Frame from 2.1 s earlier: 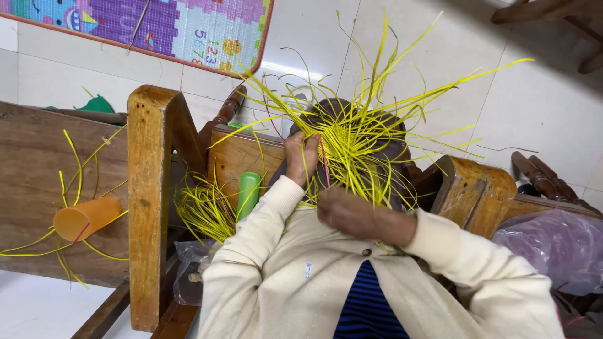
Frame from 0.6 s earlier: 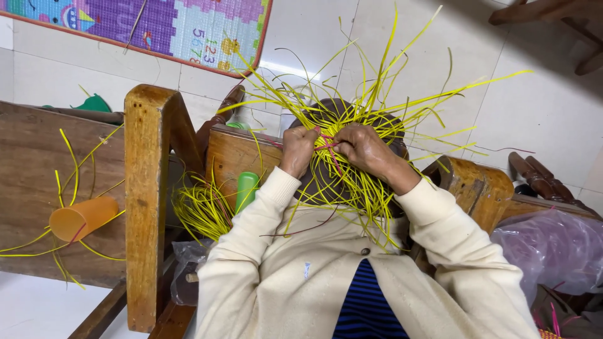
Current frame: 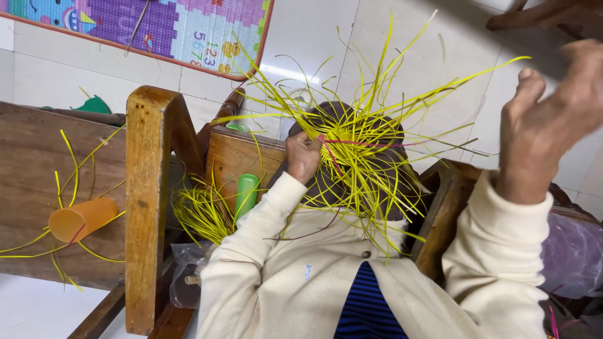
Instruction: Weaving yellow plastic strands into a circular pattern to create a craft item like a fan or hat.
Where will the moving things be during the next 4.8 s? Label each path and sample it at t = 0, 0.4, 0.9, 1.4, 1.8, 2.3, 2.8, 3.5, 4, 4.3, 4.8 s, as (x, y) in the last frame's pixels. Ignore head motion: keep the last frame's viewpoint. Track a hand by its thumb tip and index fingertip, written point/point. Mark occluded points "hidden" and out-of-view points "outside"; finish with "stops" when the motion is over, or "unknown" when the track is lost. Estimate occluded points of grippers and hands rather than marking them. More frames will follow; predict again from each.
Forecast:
left hand: (321, 135)/(324, 134) (319, 137)/(322, 142) (306, 135)/(312, 127) (306, 147)/(312, 139) (308, 144)/(313, 151) (317, 144)/(316, 152) (319, 148)/(315, 150) (320, 146)/(322, 146) (323, 146)/(327, 144) (324, 147)/(328, 144) (323, 148)/(323, 152)
right hand: (533, 82)/(562, 55) (331, 141)/(323, 141) (333, 141)/(332, 144) (331, 143)/(337, 149) (331, 143)/(333, 146) (331, 146)/(328, 149) (332, 146)/(333, 151) (331, 142)/(332, 132) (328, 148)/(324, 145) (333, 147)/(330, 147) (339, 158)/(336, 162)

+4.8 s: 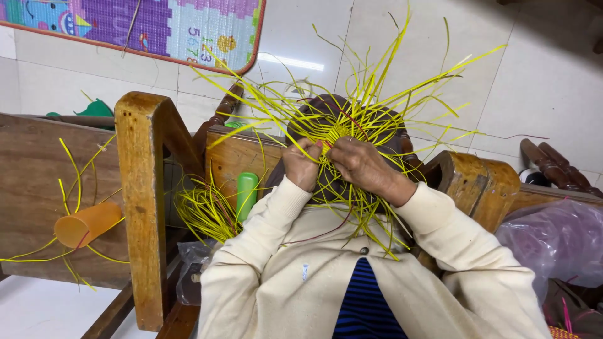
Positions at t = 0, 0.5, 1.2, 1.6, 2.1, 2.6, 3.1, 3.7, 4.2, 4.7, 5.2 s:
left hand: (319, 145)/(320, 149) (318, 146)/(321, 151) (319, 140)/(318, 136) (314, 136)/(310, 137) (311, 146)/(317, 147) (312, 152)/(319, 151) (313, 150)/(321, 147) (312, 150)/(321, 150) (310, 149)/(317, 149) (314, 146)/(313, 142) (314, 146)/(318, 149)
right hand: (332, 157)/(330, 160) (324, 128)/(323, 139) (326, 157)/(326, 148) (327, 156)/(326, 149) (325, 147)/(320, 141) (328, 138)/(323, 136) (326, 144)/(316, 134) (317, 147)/(309, 142) (321, 156)/(317, 157) (320, 141)/(310, 141) (325, 152)/(317, 157)

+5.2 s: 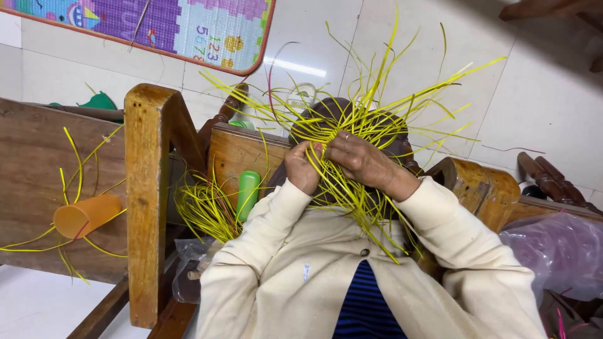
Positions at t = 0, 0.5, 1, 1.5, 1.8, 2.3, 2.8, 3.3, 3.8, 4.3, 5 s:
left hand: (318, 146)/(321, 150) (317, 146)/(322, 147) (318, 142)/(317, 146) (321, 134)/(318, 131) (274, 102)/(272, 102) (306, 152)/(301, 147) (304, 134)/(308, 147) (300, 139)/(303, 146) (224, 145)/(223, 146) (278, 167)/(272, 161) outside
right hand: (330, 152)/(322, 156) (329, 160)/(330, 163) (328, 162)/(323, 163) (319, 174)/(323, 163) (326, 182)/(322, 163) (323, 182)/(320, 162) (325, 181)/(322, 162) (325, 183)/(320, 163) (325, 187)/(324, 169) (420, 204)/(430, 183) outside

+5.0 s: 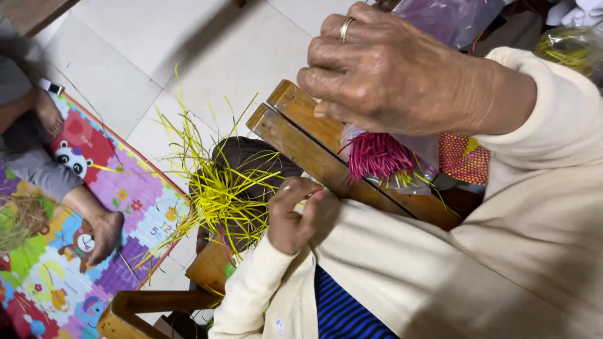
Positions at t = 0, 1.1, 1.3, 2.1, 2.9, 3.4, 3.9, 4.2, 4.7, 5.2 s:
pink plastic strand: hidden hidden hidden hidden (183, 241) (186, 278) (163, 179) (184, 168) (106, 230) (123, 224)
left hand: (319, 190)/(323, 192) (380, 159)/(387, 152) (383, 156)/(394, 139) (388, 154)/(400, 149) (138, 261)/(142, 257) (120, 338)/outside (181, 250)/(187, 246) (195, 250)/(198, 245) (110, 233)/(121, 230) (119, 257)/(122, 256)
right hand: (311, 108)/(321, 85) (333, 101)/(339, 83) (330, 105)/(337, 87) (332, 109)/(337, 93) (197, 231)/(199, 233) (175, 259)/(179, 262) (175, 210)/(173, 211) (185, 75)/(183, 76) (98, 233)/(101, 230) (125, 191)/(128, 195)

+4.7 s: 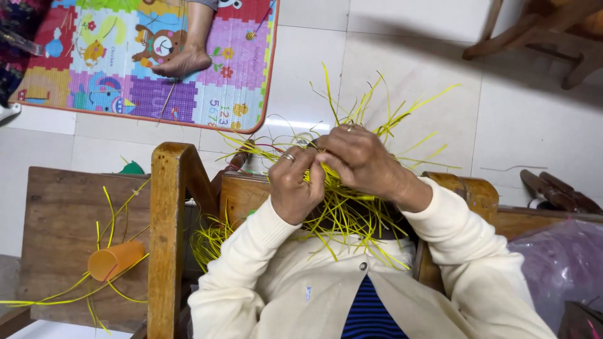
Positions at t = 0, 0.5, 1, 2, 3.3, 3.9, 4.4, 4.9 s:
pink plastic strand: (316, 151) (292, 136) (360, 78) (385, 92) (377, 110) (379, 87) (363, 89) (382, 119)
left hand: (314, 155)/(319, 161) (246, 142)/(248, 142) (242, 142)/(244, 132) (351, 108)/(362, 106) (362, 154)/(373, 153) (355, 183)/(365, 182) (360, 138)/(366, 139) (350, 160)/(358, 160)
right hand: (316, 150)/(310, 144) (341, 130)/(339, 135) (377, 93)/(381, 95) (355, 119)/(352, 108) (377, 98)/(372, 102) (375, 97)/(371, 100) (361, 107)/(358, 111) (398, 92)/(397, 92)

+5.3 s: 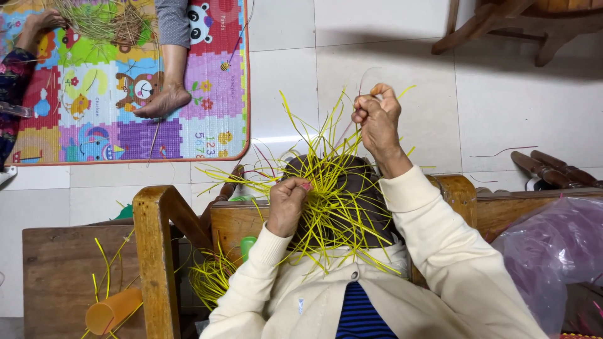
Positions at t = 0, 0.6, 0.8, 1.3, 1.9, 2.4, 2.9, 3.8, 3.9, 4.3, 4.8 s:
pink plastic strand: (347, 130) (293, 159) (296, 151) (231, 147) (215, 163) (212, 173) (214, 168) (218, 160) (218, 162) (212, 128) (304, 129)
left hand: (306, 185)/(313, 184) (270, 169)/(277, 167) (237, 153)/(243, 150) (278, 150)/(287, 154) (293, 168)/(295, 167) (285, 189)/(287, 190) (283, 190)/(285, 189) (233, 171)/(240, 170) (220, 162)/(228, 161) (223, 142)/(228, 140) (301, 170)/(309, 169)
right hand: (361, 99)/(372, 91) (304, 157)/(305, 163) (310, 150)/(305, 153) (301, 160)/(298, 163) (296, 168)/(296, 173) (290, 191)/(291, 197) (290, 196)/(293, 203) (282, 211)/(289, 218) (282, 215)/(290, 221) (286, 209)/(278, 208) (301, 156)/(301, 160)

